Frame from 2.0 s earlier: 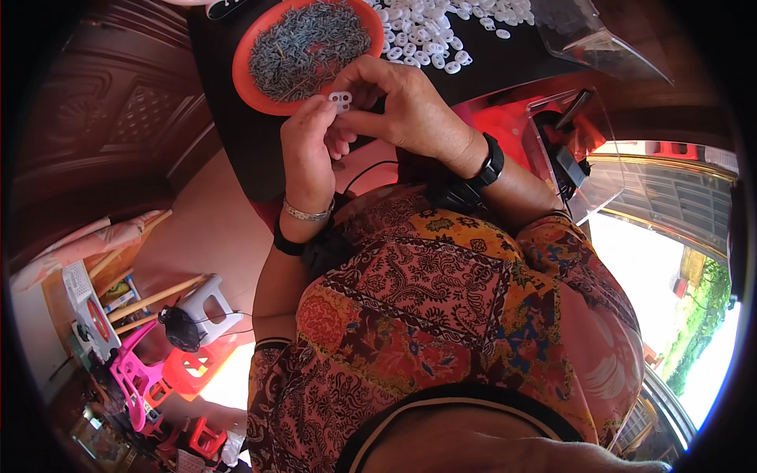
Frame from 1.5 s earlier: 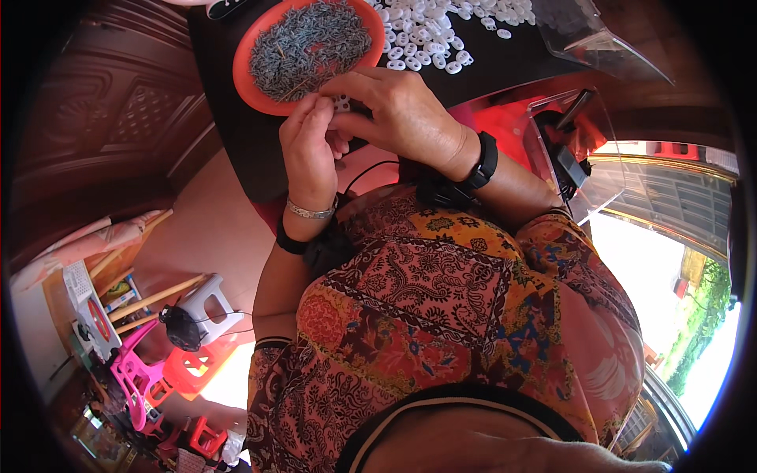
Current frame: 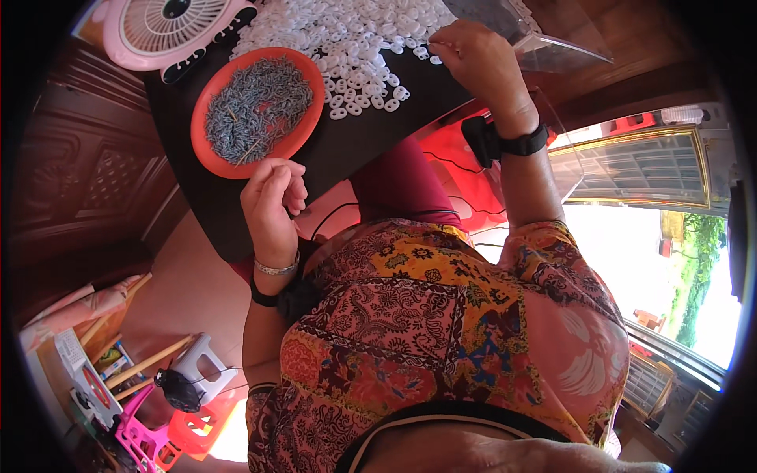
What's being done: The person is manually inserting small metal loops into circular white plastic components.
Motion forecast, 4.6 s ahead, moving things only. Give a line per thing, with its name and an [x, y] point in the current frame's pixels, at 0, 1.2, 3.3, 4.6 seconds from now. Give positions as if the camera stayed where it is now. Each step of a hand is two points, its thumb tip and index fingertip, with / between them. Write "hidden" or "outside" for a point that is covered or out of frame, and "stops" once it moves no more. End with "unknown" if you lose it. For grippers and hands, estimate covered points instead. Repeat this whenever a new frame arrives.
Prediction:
small thin metal piece: hidden hidden [275, 130] [273, 163]
right hand: [434, 45]/[439, 38] [394, 53]/[399, 45] [280, 124]/[277, 116] [275, 157]/[283, 163]

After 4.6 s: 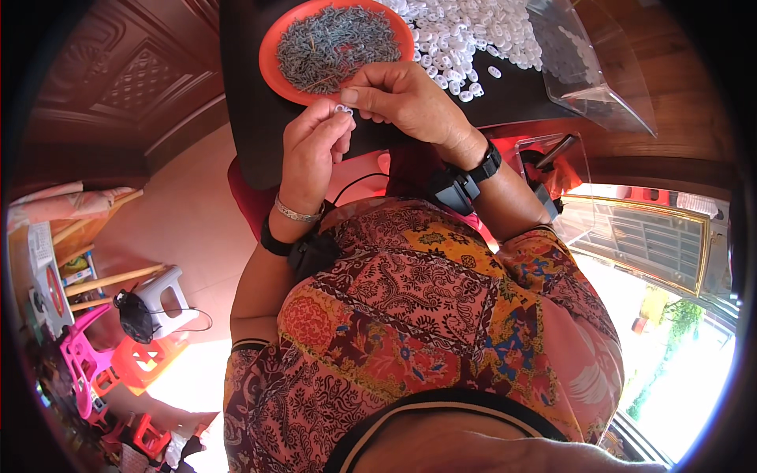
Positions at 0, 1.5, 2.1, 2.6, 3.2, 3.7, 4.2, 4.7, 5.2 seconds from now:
white oval plastic cap with two holes: [494, 72] hidden [363, 93] [353, 96] [347, 98] [347, 102] [345, 107] [349, 111] hidden
left hand: [341, 113]/[351, 127] [339, 110]/[345, 124] [347, 111]/[350, 127] [347, 113]/[351, 128] [338, 104]/[354, 104] [334, 99]/[352, 107] [323, 103]/[346, 115] [317, 105]/[344, 119] [330, 106]/[350, 120]
right hand: [347, 96]/[349, 106] [489, 72]/[495, 65] [372, 89]/[365, 85] [361, 96]/[356, 92] [350, 120]/[350, 96] [347, 122]/[343, 94] [337, 121]/[334, 98] [337, 129]/[337, 109] [572, 18]/[579, 4]

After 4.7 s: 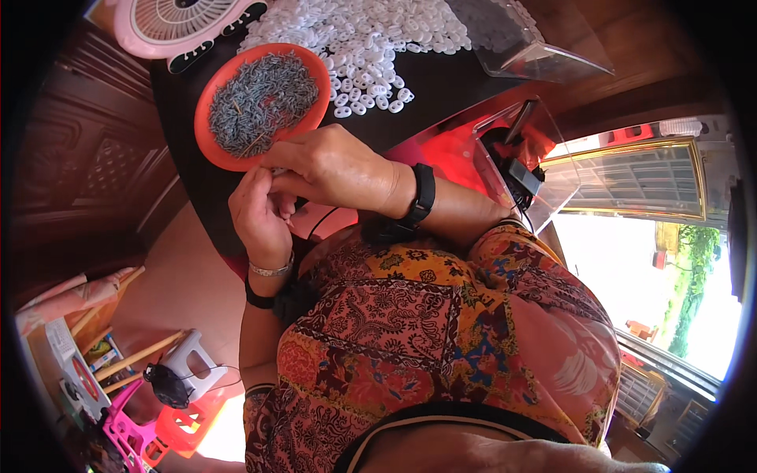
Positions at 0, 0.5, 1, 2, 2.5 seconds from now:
left hand: [256, 167]/[286, 171] [269, 164]/[291, 170] [272, 166]/[294, 172] [275, 167]/[296, 172] [284, 164]/[302, 166]
right hand: [279, 184]/[273, 166] outside [381, 92]/[381, 73] [360, 63]/[364, 54] [347, 72]/[342, 70]

